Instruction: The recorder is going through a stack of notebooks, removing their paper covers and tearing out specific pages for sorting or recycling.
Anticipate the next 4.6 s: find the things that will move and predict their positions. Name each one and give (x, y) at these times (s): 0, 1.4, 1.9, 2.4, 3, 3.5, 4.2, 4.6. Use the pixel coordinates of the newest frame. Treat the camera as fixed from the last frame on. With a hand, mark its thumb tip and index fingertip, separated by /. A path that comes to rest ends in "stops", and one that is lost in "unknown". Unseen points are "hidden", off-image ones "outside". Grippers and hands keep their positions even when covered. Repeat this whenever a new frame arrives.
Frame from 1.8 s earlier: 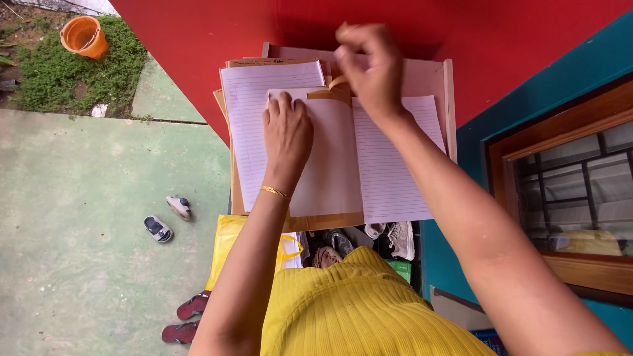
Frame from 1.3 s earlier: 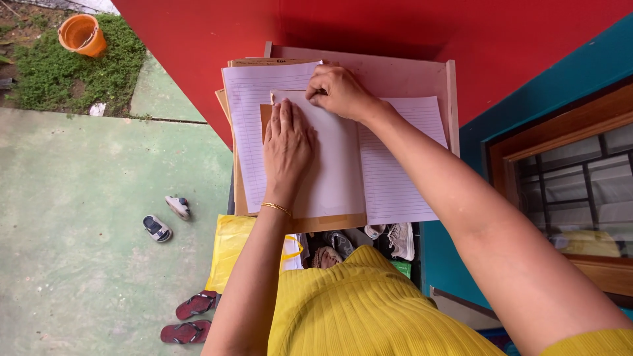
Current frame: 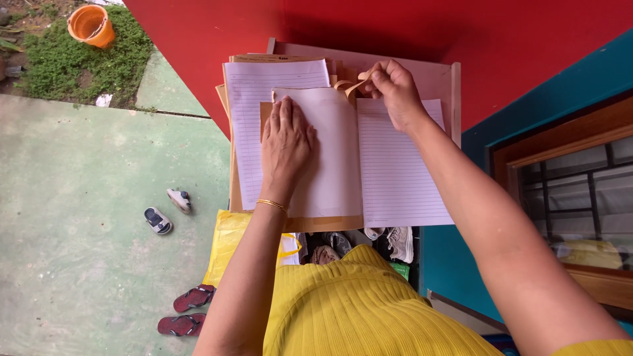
red My Campus notebook: (358, 158) (360, 158) (360, 156) (360, 158) (362, 148) (362, 141) stops
brown paper notebook cover: (324, 223) (324, 222) (323, 221) (321, 223) (297, 193) (299, 175) (304, 178) (292, 139)
torn brown paper strip: (354, 85) (347, 80) (345, 80) (377, 62) (376, 51) stops
left hand: (310, 128)/(292, 101) (308, 127)/(303, 103) (333, 138)/(300, 102) (333, 139)/(299, 101) (282, 133)/(271, 135) (289, 138)/(292, 135) (290, 167)/(293, 127) (293, 161)/(284, 127)
right hand: (374, 72)/(372, 76) (357, 92)/(360, 94) (340, 87)/(344, 84) (379, 70)/(379, 76) (354, 121)/(354, 102) (308, 162)/(304, 143) (315, 170)/(295, 159) (308, 185)/(311, 170)

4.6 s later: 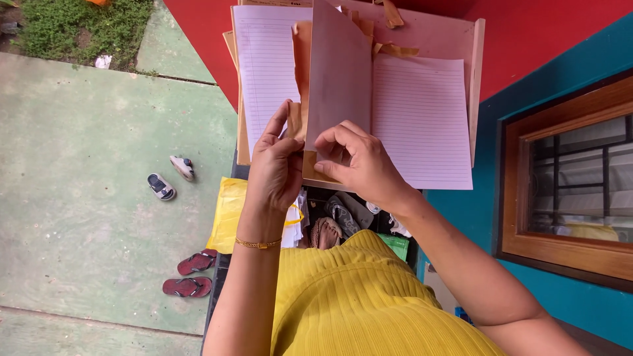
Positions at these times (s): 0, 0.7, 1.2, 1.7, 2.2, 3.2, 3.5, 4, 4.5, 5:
red My Campus notebook: (373, 114) (377, 113) (383, 109) (385, 107) (378, 112) (380, 112) (395, 106) (414, 108) (438, 97) (440, 96)
brown paper notebook cover: (299, 114) (312, 111) (337, 99) (335, 97) (318, 118) (320, 87) (347, 75) (381, 93) (365, 87) (390, 65)
left hand: (299, 138)/(289, 101) (314, 131)/(296, 95) (336, 135)/(323, 94) (335, 136)/(317, 94) (338, 136)/(325, 102) (325, 135)/(322, 111) (344, 142)/(332, 101) (377, 140)/(367, 94) (363, 149)/(372, 103) (415, 157)/(420, 134)
right hand: (316, 165)/(320, 149) (321, 165)/(321, 143) (343, 163)/(345, 151) (344, 154)/(347, 151) (339, 165)/(341, 166) (339, 180)/(348, 164) (361, 176)/(363, 168) (405, 84)/(423, 89) (471, 103)/(474, 89) (476, 86)/(494, 33)

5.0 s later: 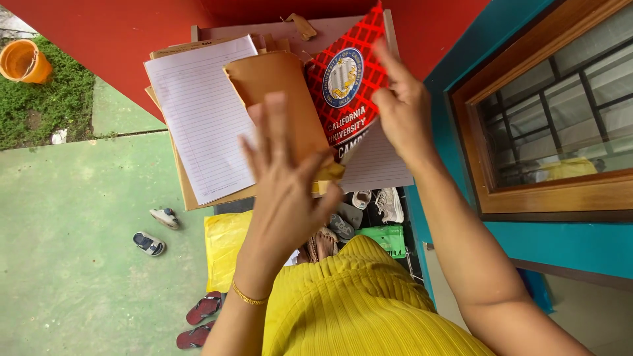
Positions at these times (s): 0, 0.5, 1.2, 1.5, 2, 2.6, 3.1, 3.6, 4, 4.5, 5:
red My Campus notebook: (354, 107) (304, 133) (293, 129) (293, 127) (293, 129) (291, 134) (296, 133) (298, 131) (298, 131) (299, 129) (293, 139)
brown paper notebook cover: (282, 99) (229, 107) (208, 115) (205, 116) (204, 116) (201, 122) (206, 122) (203, 121) (199, 122) (199, 119) (195, 133)
left hand: (333, 175)/(330, 154) (258, 165)/(248, 167) (246, 173)/(241, 176) (247, 176)/(244, 176) (250, 184)/(245, 181) (248, 181)/(240, 184) (250, 182)/(242, 178) (246, 193)/(246, 194) (247, 210)/(249, 211) (277, 240)/(272, 242) (278, 218)/(268, 211)
right hand: (383, 90)/(381, 41) (280, 123)/(271, 77) (230, 143)/(225, 127) (232, 141)/(225, 128) (223, 158)/(217, 139) (231, 165)/(232, 137) (239, 177)/(255, 153) (241, 177)/(254, 153) (239, 175)/(254, 151) (238, 174)/(252, 150) (271, 170)/(294, 164)

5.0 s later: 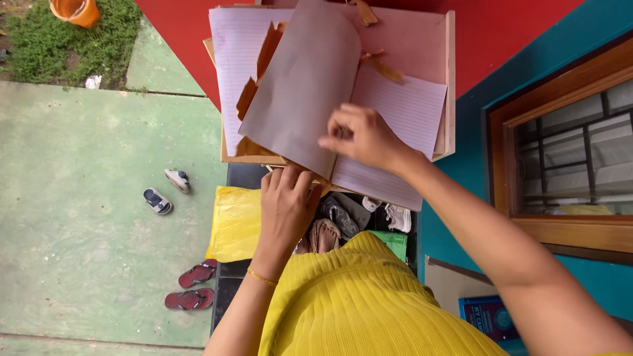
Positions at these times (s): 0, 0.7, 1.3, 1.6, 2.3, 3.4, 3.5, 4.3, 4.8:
red My Campus notebook: (348, 111) (380, 94) (410, 78) (411, 73) (392, 95) (427, 81) (439, 78) (500, 30) (358, 14)
brown paper notebook cover: (259, 84) (305, 80) (308, 78) (305, 77) (298, 51) (324, 77) (326, 78) (370, 91) (316, 94)
left hand: (321, 186)/(313, 176) (333, 166)/(332, 155) (336, 146)/(337, 143) (333, 139)/(350, 122) (379, 199)/(374, 196) (357, 109)/(341, 79) (358, 110)/(342, 78) (408, 80)/(393, 64) (390, 81)/(401, 89)
right hand: (321, 138)/(343, 136) (347, 168)/(349, 154) (370, 119)/(374, 113) (387, 71)/(396, 72) (350, 78)/(355, 80) (477, 100)/(476, 108) (512, 89)/(509, 94) outside (346, 36)/outside

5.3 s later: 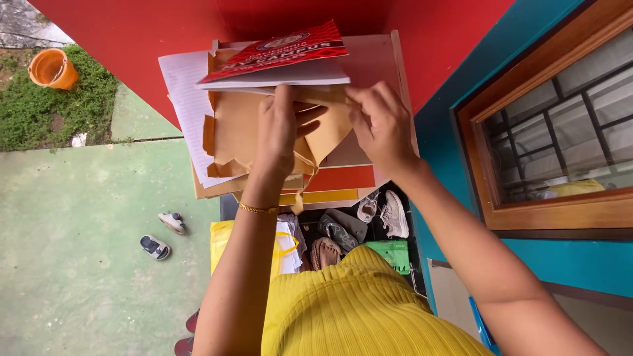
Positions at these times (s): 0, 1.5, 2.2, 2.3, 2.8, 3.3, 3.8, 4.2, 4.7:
red My Campus notebook: (279, 59) (288, 73) (311, 69) (313, 71) (325, 74) (324, 76) (325, 77) (321, 80) (294, 93)
brown paper notebook cover: (267, 131) (259, 129) (268, 122) (268, 122) (274, 121) (272, 115) (270, 116) (263, 93) (331, 162)
left hand: (289, 81)/(314, 94) (291, 112)/(312, 115) (309, 126)/(315, 117) (311, 127)/(318, 119) (325, 136)/(330, 143) (324, 123)/(326, 123) (317, 127)/(321, 120) (309, 121)/(308, 98) (281, 117)/(276, 115)
right hand: (352, 110)/(357, 86) (314, 112)/(317, 110) (316, 128)/(322, 115) (320, 130)/(325, 118) (323, 133)/(331, 127) (337, 127)/(339, 127) (339, 115)/(342, 112) (327, 139)/(327, 133) (330, 148)/(336, 143)

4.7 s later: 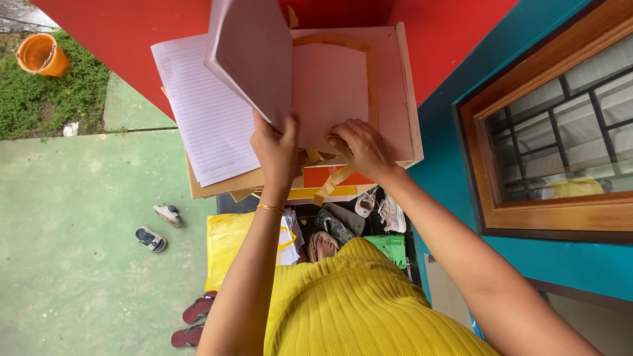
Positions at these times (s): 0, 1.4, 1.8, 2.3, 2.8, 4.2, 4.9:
red My Campus notebook: (294, 87) (292, 87) (261, 83) (266, 100) (244, 115) (261, 117) (267, 127)
brown paper notebook cover: (331, 158) (336, 158) (326, 159) (339, 130) (338, 135) (349, 136) (350, 126)
left hand: (281, 112)/(276, 109) (279, 114)/(270, 107) (242, 111)/(238, 107) (222, 153)/(216, 113) (187, 165)/(184, 126) (252, 178)/(251, 133) (258, 122)/(265, 121)
right hand: (330, 144)/(337, 139) (389, 101)/(385, 108) (411, 82)/(401, 89) (326, 140)/(331, 126) (361, 102)/(376, 101) (310, 125)/(322, 99) (303, 135)/(309, 106)

